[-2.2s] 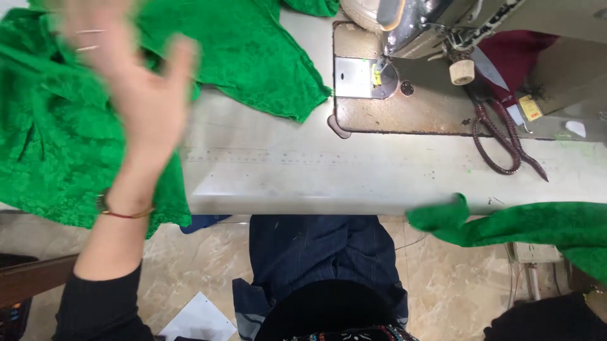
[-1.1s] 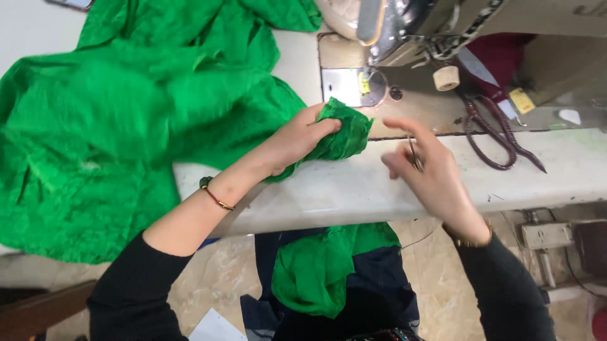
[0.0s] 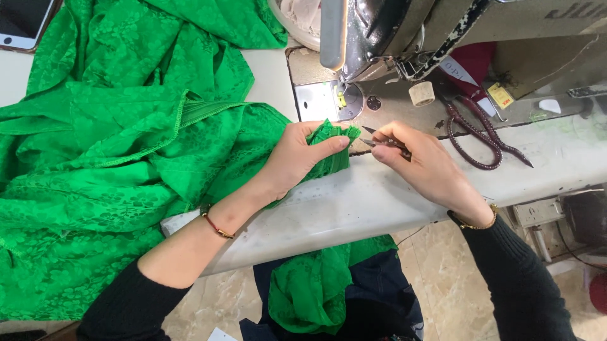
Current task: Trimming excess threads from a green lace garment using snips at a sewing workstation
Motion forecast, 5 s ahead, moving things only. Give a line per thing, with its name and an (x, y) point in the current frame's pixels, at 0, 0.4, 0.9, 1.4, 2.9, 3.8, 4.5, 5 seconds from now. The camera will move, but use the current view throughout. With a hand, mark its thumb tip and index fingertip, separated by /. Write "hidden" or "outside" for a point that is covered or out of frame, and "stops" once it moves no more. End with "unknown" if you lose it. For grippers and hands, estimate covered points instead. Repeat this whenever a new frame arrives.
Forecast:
large green lace garment: (147, 152) (148, 151) (149, 151) (149, 152) (150, 151) (151, 152) (72, 166) (54, 197)
small metal thread snips: (387, 142) (378, 146) (379, 148) (379, 150) (378, 152) (406, 139) (403, 162) (405, 167)
left hand: (345, 143)/(347, 137) (354, 150)/(360, 139) (356, 153)/(362, 142) (356, 152)/(363, 141) (359, 159)/(364, 149) (360, 136)/(369, 152) (196, 153)/(222, 145) outside
right hand: (372, 148)/(373, 143) (362, 147)/(364, 151) (364, 147)/(373, 160) (361, 154)/(371, 165) (364, 156)/(384, 169) (397, 147)/(401, 152) (392, 169)/(401, 159) (391, 177)/(402, 157)

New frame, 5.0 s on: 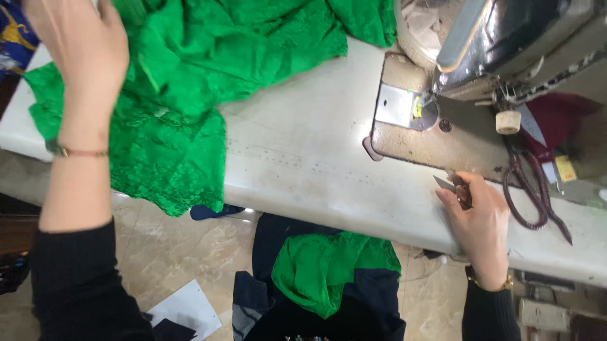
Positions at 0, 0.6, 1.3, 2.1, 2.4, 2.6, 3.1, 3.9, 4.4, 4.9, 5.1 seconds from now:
small green lace fabric piece: (324, 268) (337, 267) (342, 267) (355, 173) (360, 196) (381, 191) (397, 193) (431, 193) (435, 188) stops
small metal thread snips: (455, 189) (384, 273) (402, 273) (393, 259) (423, 253) (455, 240) (479, 236) (566, 263) (527, 264) (513, 265) (511, 268)
left hand: (102, 6)/outside (322, 294)/(323, 245) (325, 249)/(325, 248) (338, 93)/(349, 90) (377, 128)/(357, 81) (368, 168)/(379, 145) (387, 189)/(399, 176) (337, 130)/(330, 100) (434, 229)/(415, 204) (445, 220)/(435, 200) (449, 225)/(442, 211)
right hand: (440, 192)/(455, 181) (372, 270)/(375, 251) (382, 262)/(384, 260) (378, 253)/(380, 225) (403, 238)/(405, 236) (437, 227)/(436, 229) (459, 226)/(454, 222) (543, 248)/(541, 250) (503, 251)/(499, 252) (489, 256)/(480, 253) (486, 258)/(479, 256)

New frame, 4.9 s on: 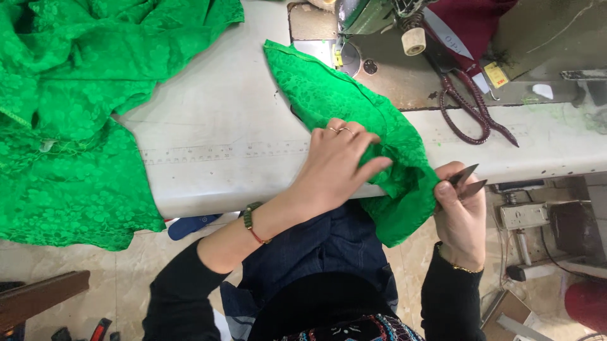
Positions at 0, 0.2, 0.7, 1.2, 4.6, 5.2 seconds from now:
small green lace fabric piece: (370, 128) (369, 129) (341, 170) (353, 166) (359, 207) (275, 133)
small metal thread snips: (463, 185) (462, 188) (459, 199) (499, 175) (602, 207) (424, 152)
left hand: (389, 162)/(376, 145) (395, 166)/(386, 154) (314, 113)/(304, 105) (267, 176)/(269, 175) (197, 227)/(195, 201) (111, 79)/(71, 56)
right hand: (439, 183)/(433, 183) (438, 186)/(432, 186) (429, 208)/(426, 187) (466, 177)/(474, 170) (566, 181)/(590, 183) (428, 127)/(414, 122)

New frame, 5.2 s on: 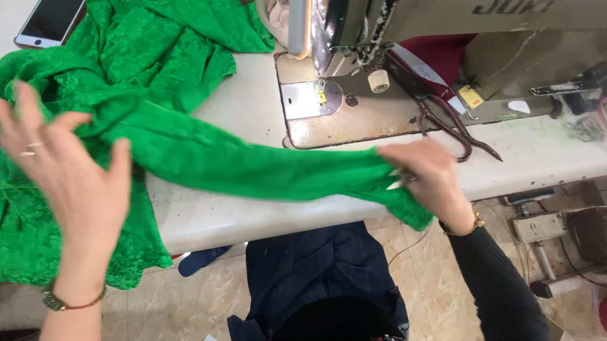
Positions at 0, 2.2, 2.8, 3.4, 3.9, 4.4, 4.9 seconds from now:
small green lace fabric piece: (266, 170) (349, 118) (345, 129) (311, 87) (266, 93) (311, 143) (331, 146)
small metal thread snips: (402, 178) hidden (444, 124) hidden hidden (454, 133) (343, 132)
left hand: (122, 139)/(89, 125) (196, 136)/(179, 113) (238, 150)/(232, 150) (114, 88)/(97, 88) (17, 105)/outside (195, 142)/(188, 127) (307, 125)/(306, 98)
right hand: (404, 155)/(389, 152) (443, 106)/(444, 94) (439, 122)/(430, 116) unknown

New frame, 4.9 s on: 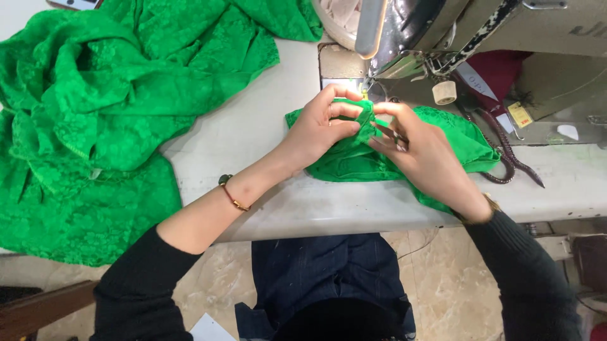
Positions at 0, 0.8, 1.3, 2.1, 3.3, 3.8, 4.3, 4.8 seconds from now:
small green lace fabric piece: (379, 152) (378, 141) (374, 143) (373, 147) (377, 141) (379, 133) (372, 139) (367, 135)
small metal thread snips: (396, 139) (388, 115) (388, 118) (364, 121) (387, 123) (387, 139) (381, 126) (371, 129)
left hand: (356, 126)/(359, 97) (341, 106)/(348, 93) (341, 113)/(346, 96) (341, 110)/(346, 96) (342, 98)/(341, 97) (357, 109)/(369, 145) (341, 108)/(344, 114) (337, 108)/(340, 113)
right hand: (373, 143)/(376, 112) (375, 116)/(385, 116) (369, 124)/(382, 111) (357, 127)/(370, 121) (367, 121)/(376, 117) (369, 122)/(371, 120) (369, 117)/(367, 107) (365, 132)/(364, 111)

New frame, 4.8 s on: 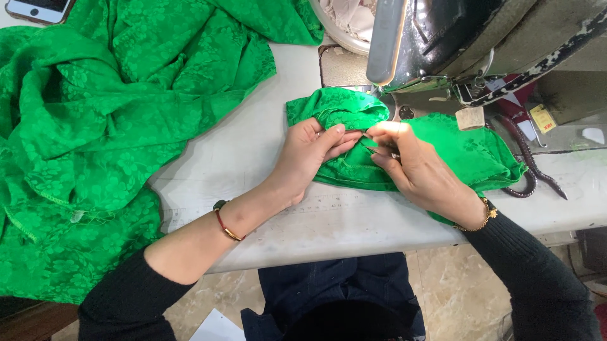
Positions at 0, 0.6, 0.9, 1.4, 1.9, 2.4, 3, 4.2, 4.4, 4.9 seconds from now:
small metal thread snips: (384, 151) (373, 135) (374, 134) (374, 133) (373, 131) (376, 129) (375, 129) (373, 128) (373, 128) (377, 122)
left hand: (345, 126)/(348, 130) (347, 130)/(353, 131) (348, 130)/(353, 131) (349, 130)/(355, 132) (351, 127)/(355, 131) (353, 126)/(356, 132) (353, 126)/(355, 133) (355, 130)/(359, 136) (358, 130)/(362, 136) (363, 134)/(369, 135)
right hand: (377, 153)/(376, 131) (372, 140)/(358, 110) (372, 140)/(359, 109) (373, 138)/(359, 108) (374, 136)/(360, 108) (375, 134)/(362, 107) (375, 135)/(362, 106) (375, 135)/(363, 109) (375, 134)/(364, 114) (378, 127)/(371, 125)

